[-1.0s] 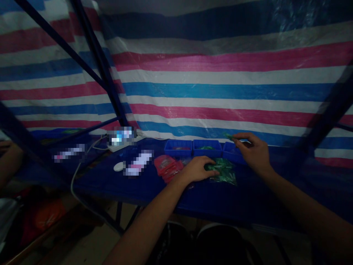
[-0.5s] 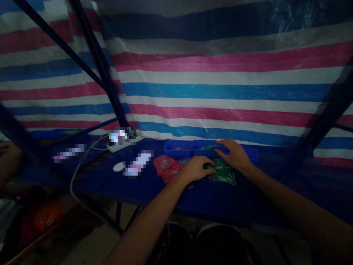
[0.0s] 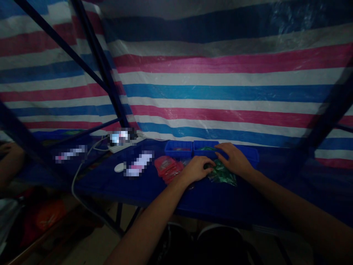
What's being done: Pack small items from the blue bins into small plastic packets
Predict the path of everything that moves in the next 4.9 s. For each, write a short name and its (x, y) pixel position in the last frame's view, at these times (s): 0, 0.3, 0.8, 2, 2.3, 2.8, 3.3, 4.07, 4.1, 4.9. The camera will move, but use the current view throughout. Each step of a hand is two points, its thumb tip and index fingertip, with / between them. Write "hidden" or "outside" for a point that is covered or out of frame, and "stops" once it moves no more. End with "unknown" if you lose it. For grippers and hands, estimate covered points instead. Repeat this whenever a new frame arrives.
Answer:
left hand: (215, 171)/(216, 167) (219, 179)/(218, 166) (212, 158)/(213, 149) (214, 156)/(213, 153) (214, 158)/(213, 152) (213, 162)/(215, 154) (212, 161)/(212, 154) (213, 156)/(211, 155) (213, 156)/(211, 155) (214, 159)/(214, 158)
right hand: (218, 154)/(214, 148) (219, 156)/(216, 151) (220, 155)/(217, 150) (214, 159)/(215, 149) (215, 162)/(214, 150) (214, 163)/(214, 152) (214, 160)/(215, 152) (213, 161)/(214, 153) (212, 161)/(214, 153) (215, 156)/(214, 156)

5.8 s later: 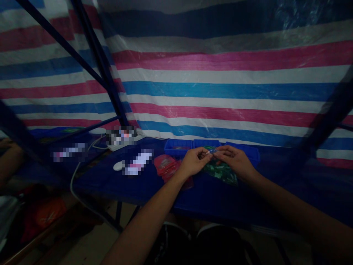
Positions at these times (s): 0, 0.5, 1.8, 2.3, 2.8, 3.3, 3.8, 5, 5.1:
small clear plastic packet: (212, 153) (217, 153) (211, 154) (211, 153) (223, 130) (237, 146) hidden hidden hidden
small green plastic packet: hidden hidden hidden hidden hidden (203, 160) (210, 153) (215, 151) (215, 151)
left hand: (214, 156)/(211, 158) (215, 156)/(218, 157) (210, 154)/(212, 150) (211, 156)/(207, 142) (200, 146)/(202, 143) (208, 164)/(208, 158) (207, 154)/(213, 149) (212, 154)/(213, 152) (214, 157)/(215, 153)
right hand: (217, 154)/(217, 152) (218, 155)/(220, 152) (214, 161)/(212, 159) (216, 157)/(211, 153) (225, 148)/(226, 134) (232, 148)/(234, 148) (215, 161)/(213, 149) (217, 156)/(217, 150) (218, 155)/(219, 151)

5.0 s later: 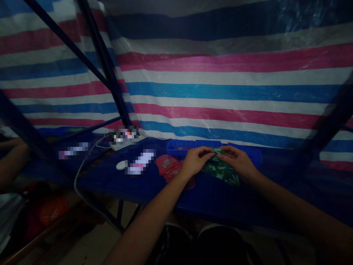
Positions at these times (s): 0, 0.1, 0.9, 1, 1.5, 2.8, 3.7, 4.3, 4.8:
small green plastic packet: (217, 152) (218, 152) (214, 151) (218, 151) (215, 150) (217, 151) (212, 151) (213, 151) (224, 143)
left hand: (214, 155)/(216, 153) (216, 157)/(217, 153) (213, 154)/(211, 149) (214, 155)/(214, 151) (213, 153)/(215, 155) (215, 155)/(214, 148) (215, 156)/(216, 154) (215, 155)/(215, 157) (209, 151)/(209, 148)
right hand: (219, 156)/(220, 150) (220, 156)/(221, 152) (218, 157)/(221, 153) (220, 155)/(224, 153) (221, 153)/(222, 150) (221, 154)/(225, 152) (222, 152)/(216, 153) (219, 157)/(219, 154) (230, 146)/(229, 142)

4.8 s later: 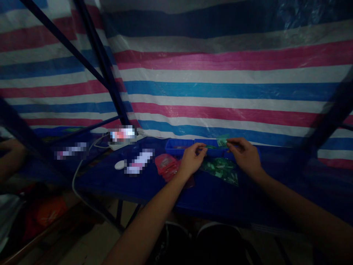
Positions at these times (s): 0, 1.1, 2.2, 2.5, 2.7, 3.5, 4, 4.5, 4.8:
left hand: (207, 150)/(207, 147) (209, 161)/(211, 153) (204, 156)/(212, 153) (210, 154)/(214, 152) (214, 154)/(216, 150) (216, 155)/(215, 144) (211, 153)/(212, 149) (215, 157)/(217, 153) (211, 153)/(212, 149)
right hand: (228, 144)/(228, 141) (212, 158)/(208, 147) (212, 172)/(208, 170) (213, 168)/(210, 168) (217, 158)/(215, 155) (220, 151)/(222, 149) (217, 155)/(218, 145) (219, 152)/(217, 150) (218, 152)/(220, 146)

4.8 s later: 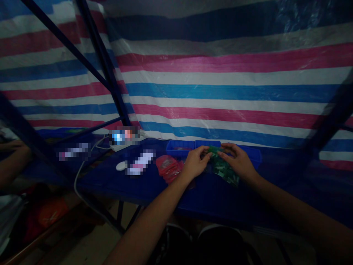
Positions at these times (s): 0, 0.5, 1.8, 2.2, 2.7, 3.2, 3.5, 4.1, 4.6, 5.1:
small green plastic packet: (215, 152) (211, 152) (214, 152) (211, 152) (213, 153) (230, 138) (213, 149) stops
left hand: (212, 154)/(213, 150) (217, 159)/(216, 156) (218, 158)/(214, 156) (218, 157)/(219, 159) (214, 157)/(215, 151) (214, 160)/(214, 158) (214, 163)/(215, 161) (212, 153)/(213, 154) (209, 148)/(210, 152) (209, 149)/(210, 153)
right hand: (219, 154)/(221, 147) (218, 155)/(216, 155) (223, 158)/(218, 158) (219, 161)/(215, 163) (216, 160)/(216, 150) (235, 142)/(231, 136) (217, 154)/(212, 147) (213, 160)/(208, 152) (209, 174)/(202, 173) (211, 169)/(206, 168)

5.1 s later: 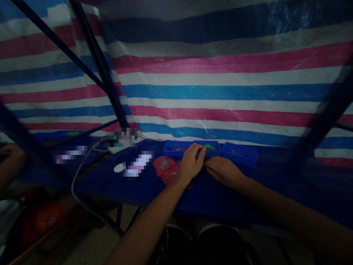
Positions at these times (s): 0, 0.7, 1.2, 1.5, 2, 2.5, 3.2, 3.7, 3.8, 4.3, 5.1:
small clear plastic packet: hidden (211, 151) (212, 154) (212, 155) (212, 154) (212, 155) (212, 154) (212, 157) (212, 158) (212, 156) (229, 147)
left hand: (206, 149)/(207, 153) (210, 156)/(211, 149) (211, 156)/(210, 151) (211, 157)/(210, 151) (211, 160)/(212, 152) (212, 158)/(214, 155) (212, 157)/(213, 158) (210, 156)/(212, 157) (210, 156)/(212, 157) (211, 155)/(211, 158) (215, 171)/(215, 164)
right hand: (209, 169)/(204, 168) (214, 156)/(215, 149) (215, 157)/(216, 151) (214, 158)/(216, 151) (214, 160)/(216, 153) (215, 157)/(215, 152) (216, 155)/(214, 154) (215, 155)/(214, 156) (215, 156)/(214, 156) (214, 159)/(214, 157) (229, 150)/(231, 149)

